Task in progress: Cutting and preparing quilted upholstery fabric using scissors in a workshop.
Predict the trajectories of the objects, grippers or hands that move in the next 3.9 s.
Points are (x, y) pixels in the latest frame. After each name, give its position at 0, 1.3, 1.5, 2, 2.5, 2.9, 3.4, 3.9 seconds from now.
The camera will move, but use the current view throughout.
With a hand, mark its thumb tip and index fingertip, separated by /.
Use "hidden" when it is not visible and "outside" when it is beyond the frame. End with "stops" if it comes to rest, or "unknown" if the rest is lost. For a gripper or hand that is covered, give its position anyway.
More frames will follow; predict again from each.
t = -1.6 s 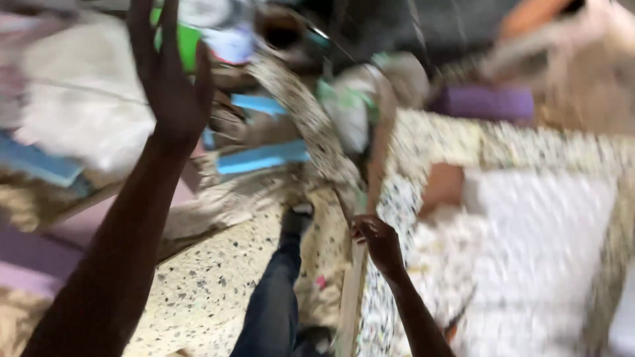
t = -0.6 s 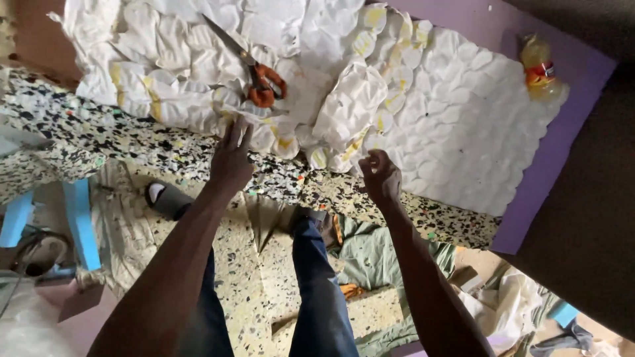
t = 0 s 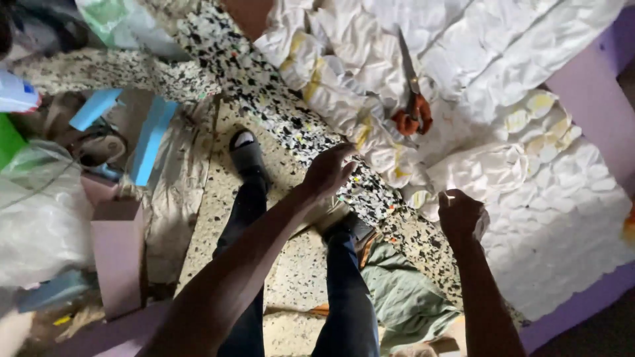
orange-handled scissors: (412, 91) (281, 185) (308, 234) outside outside outside (331, 279) (290, 186)
left hand: (352, 166)/(355, 155) (218, 163)/(217, 158) (242, 196)/(238, 187) (311, 310)/(308, 296) outside outside/(350, 352) (333, 289)/(332, 281) (241, 173)/(244, 165)
right hand: (435, 195)/(444, 189) (266, 199)/(265, 201) (296, 244)/(294, 247) outside outside outside (317, 313)/(323, 288) (275, 206)/(279, 214)

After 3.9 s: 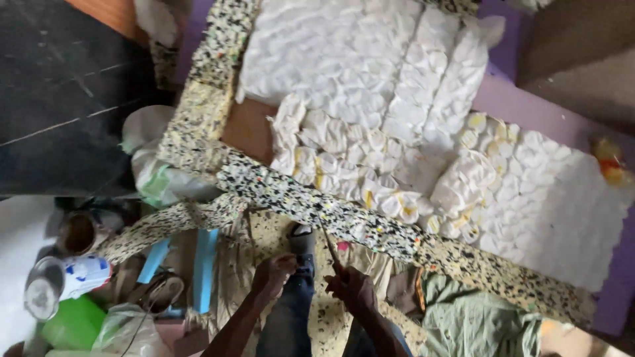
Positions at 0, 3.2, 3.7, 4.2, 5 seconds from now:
orange-handled scissors: (334, 258) outside outside outside outside
right hand: (330, 277)/(334, 282) outside outside outside outside

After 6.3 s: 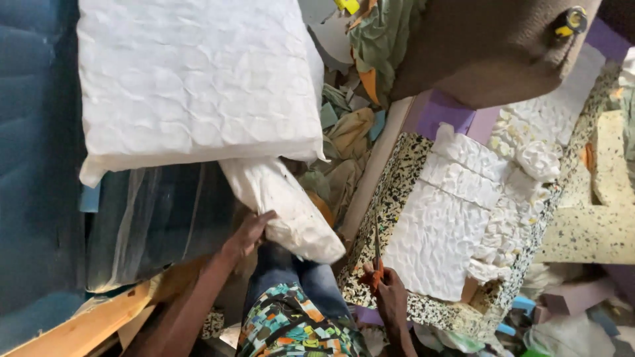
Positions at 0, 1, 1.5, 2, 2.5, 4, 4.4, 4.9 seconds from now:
orange-handled scissors: (378, 260) (467, 292) (507, 216) (544, 143) (581, 73) outside outside outside
white quilted pocket-spring panel with split seam: (283, 206) (408, 172) outside outside outside outside outside outside
left hand: (277, 213)/(281, 210) (481, 323)/(435, 322) outside outside outside outside outside outside
right hand: (367, 265)/(370, 270) (459, 306)/(470, 288) (527, 237)/(527, 233) (586, 168)/(589, 170) (571, 56)/(567, 65) outside outside outside

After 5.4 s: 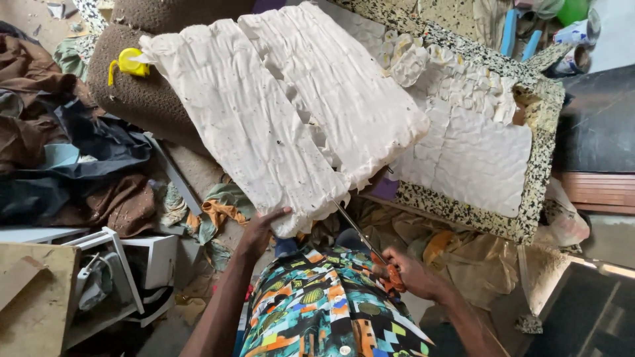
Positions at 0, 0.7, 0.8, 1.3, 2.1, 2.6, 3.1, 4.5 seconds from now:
orange-handled scissors: (373, 253) (362, 247) (361, 246) (378, 237) (377, 234) (377, 225) (379, 176) (338, 179)
left hand: (290, 211)/(292, 201) (287, 213)/(289, 208) (286, 212)/(290, 211) (288, 205)/(261, 158) (337, 197)/(329, 172) (330, 203)/(325, 175) (316, 206)/(320, 181) (313, 187)/(317, 179)
right hand: (375, 266)/(384, 268) (358, 262)/(369, 264) (358, 260)/(370, 263) (379, 257)/(387, 258) (401, 248)/(399, 264) (385, 239)/(398, 253) (412, 202)/(400, 168) (368, 184)/(346, 162)

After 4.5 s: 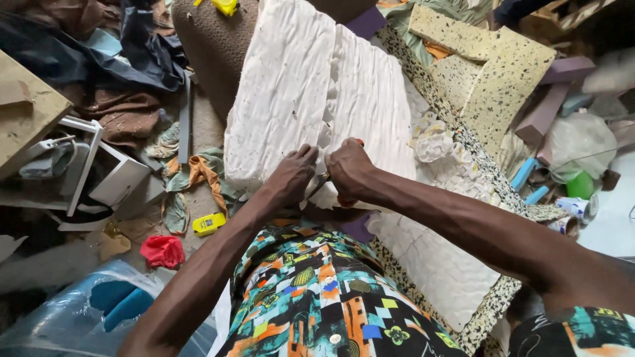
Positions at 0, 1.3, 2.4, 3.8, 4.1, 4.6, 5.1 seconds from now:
orange-handled scissors: (325, 178) (348, 180) (330, 225) (306, 219) (305, 229) (313, 234) (335, 201)
left hand: (299, 177)/(307, 173) (296, 186)/(307, 172) (297, 188)/(318, 177) (294, 182)/(313, 180) (294, 180)/(315, 180) (290, 189)/(313, 181) (295, 190)/(317, 178)
right hand: (348, 197)/(340, 169) (364, 207)/(366, 178) (331, 224)/(338, 266) (313, 229)/(304, 250) (306, 235)/(301, 267) (313, 258)/(331, 260) (341, 222)/(360, 199)

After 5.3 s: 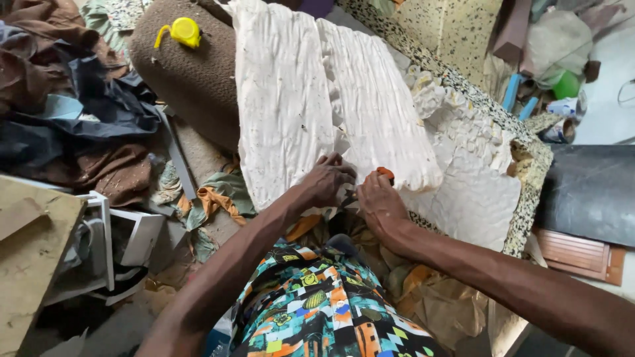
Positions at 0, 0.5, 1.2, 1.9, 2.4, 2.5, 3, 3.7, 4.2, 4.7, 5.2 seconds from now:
orange-handled scissors: (361, 190) (363, 185) (364, 179) (372, 187) (343, 201) (343, 202) (366, 199) (358, 229) (389, 236) (350, 225) (375, 179)
left hand: (340, 200)/(354, 186) (348, 204)/(350, 194) (339, 198)/(351, 187) (347, 196)/(347, 190) (345, 200)/(351, 192) (343, 202)/(349, 191) (341, 207)/(348, 194) (328, 206)/(347, 193) (334, 206)/(342, 191) (332, 204)/(316, 157) (318, 208)/(314, 159)
right hand: (368, 196)/(364, 173) (359, 191)/(351, 175) (359, 192)/(363, 191) (373, 195)/(354, 178) (340, 214)/(348, 213) (342, 220)/(351, 219) (367, 208)/(355, 190) (362, 230)/(365, 226) (392, 258)/(411, 261) (358, 243)/(351, 255) (378, 219)/(397, 188)

